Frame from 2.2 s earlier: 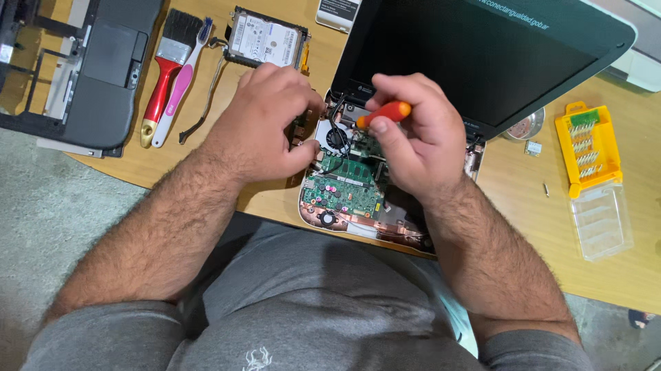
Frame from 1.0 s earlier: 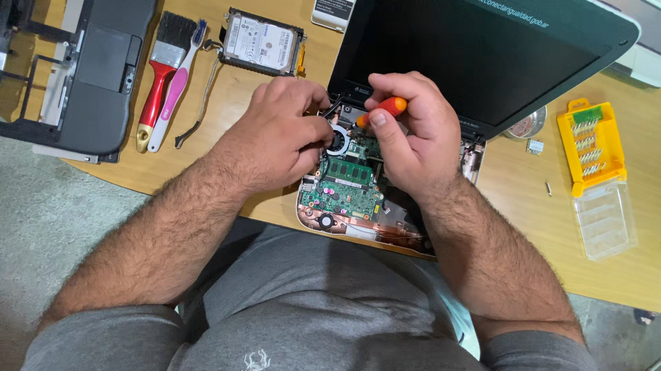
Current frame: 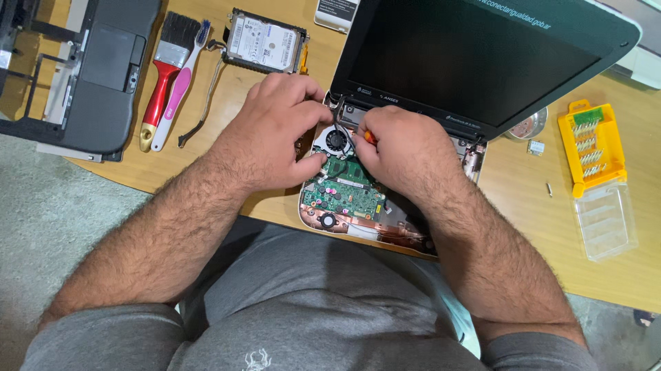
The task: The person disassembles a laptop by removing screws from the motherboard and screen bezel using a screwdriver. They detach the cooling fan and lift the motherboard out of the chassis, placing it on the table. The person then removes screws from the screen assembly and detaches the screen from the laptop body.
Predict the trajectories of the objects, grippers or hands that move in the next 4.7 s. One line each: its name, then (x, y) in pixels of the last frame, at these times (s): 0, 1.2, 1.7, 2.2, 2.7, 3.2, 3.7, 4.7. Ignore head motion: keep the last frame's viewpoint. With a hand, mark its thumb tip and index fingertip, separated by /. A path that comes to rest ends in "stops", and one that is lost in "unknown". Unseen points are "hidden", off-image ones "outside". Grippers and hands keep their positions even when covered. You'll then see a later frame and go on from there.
orange and red screwdriver: (369, 136) (358, 139) (351, 149) (362, 149) (372, 142) (368, 141) (376, 135) (370, 137)
small silver cooling fan: (335, 139) (336, 142) (334, 140) (337, 140) (328, 137) (325, 144) (342, 159) (248, 105)
left hand: (322, 159)/(327, 121) (320, 146)/(334, 127) (323, 159)/(330, 137) (327, 160)/(327, 138) (319, 155)/(319, 139) (315, 163)/(309, 145) (333, 175)/(342, 151) (255, 121)/(240, 112)
right hand: (357, 139)/(369, 137) (345, 167)/(343, 132) (347, 157)/(350, 141) (347, 154)/(355, 148) (354, 146)/(352, 141) (355, 149)/(343, 125) (356, 143)/(353, 131) (363, 144)/(359, 137)

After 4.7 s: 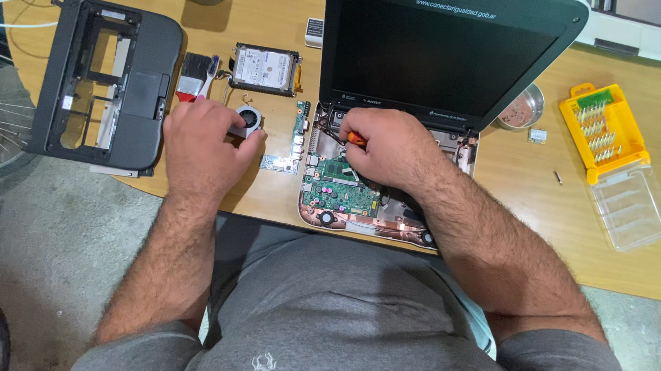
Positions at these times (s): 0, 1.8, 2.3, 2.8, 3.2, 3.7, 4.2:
orange and red screwdriver: (354, 137) (582, 125) (503, 130) (506, 124) (433, 172) hidden hidden
right hand: (348, 144)/(344, 139) (556, 105)/(563, 108) (473, 114)/(474, 111) (476, 110)/(475, 109) (413, 162)/(415, 161) (394, 181)/(395, 178) (380, 177)/(393, 174)

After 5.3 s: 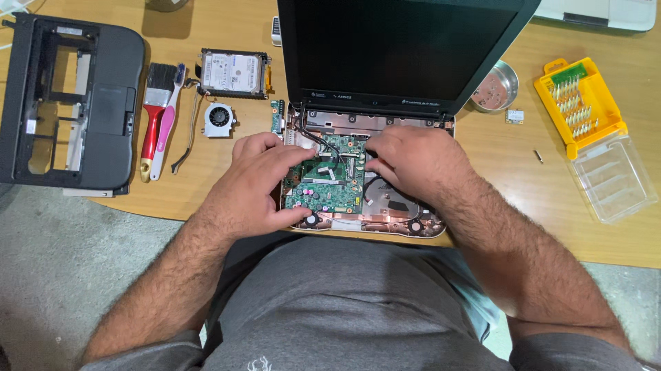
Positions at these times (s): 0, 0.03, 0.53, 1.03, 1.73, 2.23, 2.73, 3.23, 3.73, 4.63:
green motherboard: (327, 176) (327, 176) (327, 177) (322, 187) (323, 241) (312, 219) (284, 188) (173, 125) (202, 127) (231, 135)
left hand: (307, 212)/(311, 155) (308, 212)/(311, 155) (314, 211)/(311, 158) (306, 223)/(303, 169) (289, 265)/(304, 206) (282, 252)/(286, 195) (268, 224)/(254, 176) (175, 188)/(125, 130) (196, 175)/(160, 115) (214, 172)/(203, 113)
right hand: (370, 160)/(370, 146) (371, 160)/(370, 145) (367, 173)/(368, 149) (363, 182)/(363, 154) (373, 174)/(374, 156) (373, 175)/(376, 158) (373, 181)/(375, 161) stops

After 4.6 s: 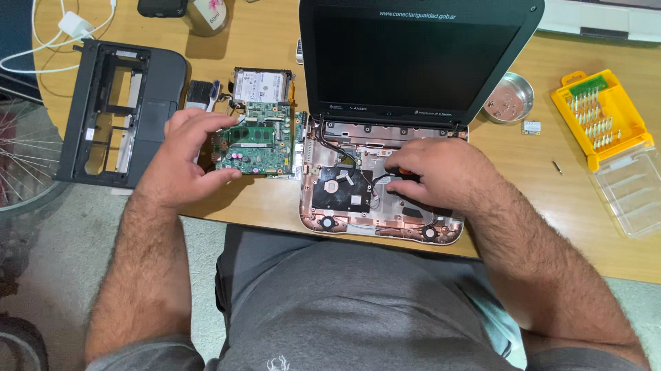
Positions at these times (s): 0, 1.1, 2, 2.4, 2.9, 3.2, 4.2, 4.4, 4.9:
orange and red screwdriver: hidden (406, 168) (462, 143) (492, 130) (498, 134) (499, 169) (467, 245) (491, 246) (524, 281)
open laptop with black screen: (389, 120) (389, 120) (389, 120) (389, 120) (389, 120) (389, 120) (389, 119) (390, 129) (404, 167)
left hand: (239, 175)/(232, 122) (330, 240)/(329, 202) (324, 134)/(324, 132) (325, 134)/(319, 130) (325, 143)/(319, 138) (327, 147)/(321, 140) outside (321, 11)/outside (285, 121)/(303, 88)
right hand: (388, 186)/(387, 167) (392, 182)/(393, 163) (408, 174)/(397, 165) (465, 139)/(465, 130) (464, 141)/(473, 137) (462, 186)/(464, 173) (452, 244)/(453, 238) (475, 245)/(471, 232) (482, 274)/(509, 222)

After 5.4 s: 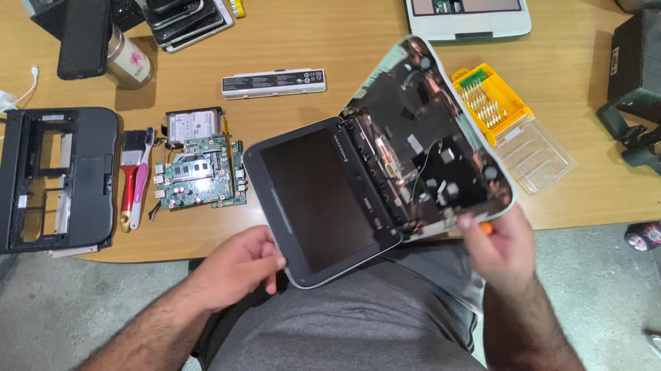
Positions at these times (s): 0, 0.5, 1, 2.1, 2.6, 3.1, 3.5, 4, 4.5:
orange and red screwdriver: (485, 228) (502, 140) (460, 242) (465, 181) (431, 106) (408, 107) (435, 94) (406, 111) (402, 110)
open laptop with black screen: (374, 177) (381, 141) (376, 143) (336, 125) (330, 124) stops
left hand: (285, 261)/(279, 262) (329, 276)/(337, 253) (303, 236)/(299, 202) (294, 231)/(287, 213) (339, 208)/(340, 181) (362, 204)/(373, 152) (368, 190)/(379, 130) (370, 169)/(368, 108) (366, 183)/(371, 154)
right hand: (464, 221)/(468, 221) (482, 130)/(482, 126) (427, 244)/(436, 202) (447, 181)/(446, 156) (415, 111)/(416, 94) (401, 107)/(401, 98) (448, 92)/(451, 84) (400, 111)/(407, 100) (395, 111)/(403, 99)

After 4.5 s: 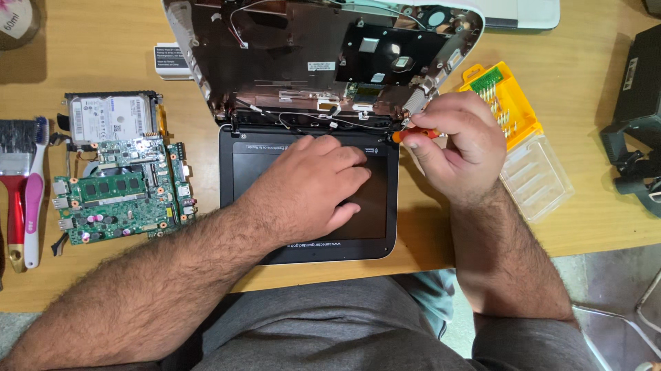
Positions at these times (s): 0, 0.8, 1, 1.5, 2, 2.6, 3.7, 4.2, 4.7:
right hand: (404, 135)/(415, 119) (402, 142)/(410, 120) (410, 146)/(405, 121) (399, 143)/(415, 128) (431, 130)/(403, 123) (422, 135)/(409, 122) (418, 129)/(414, 115) (426, 130)/(414, 110) (412, 134)/(406, 116)

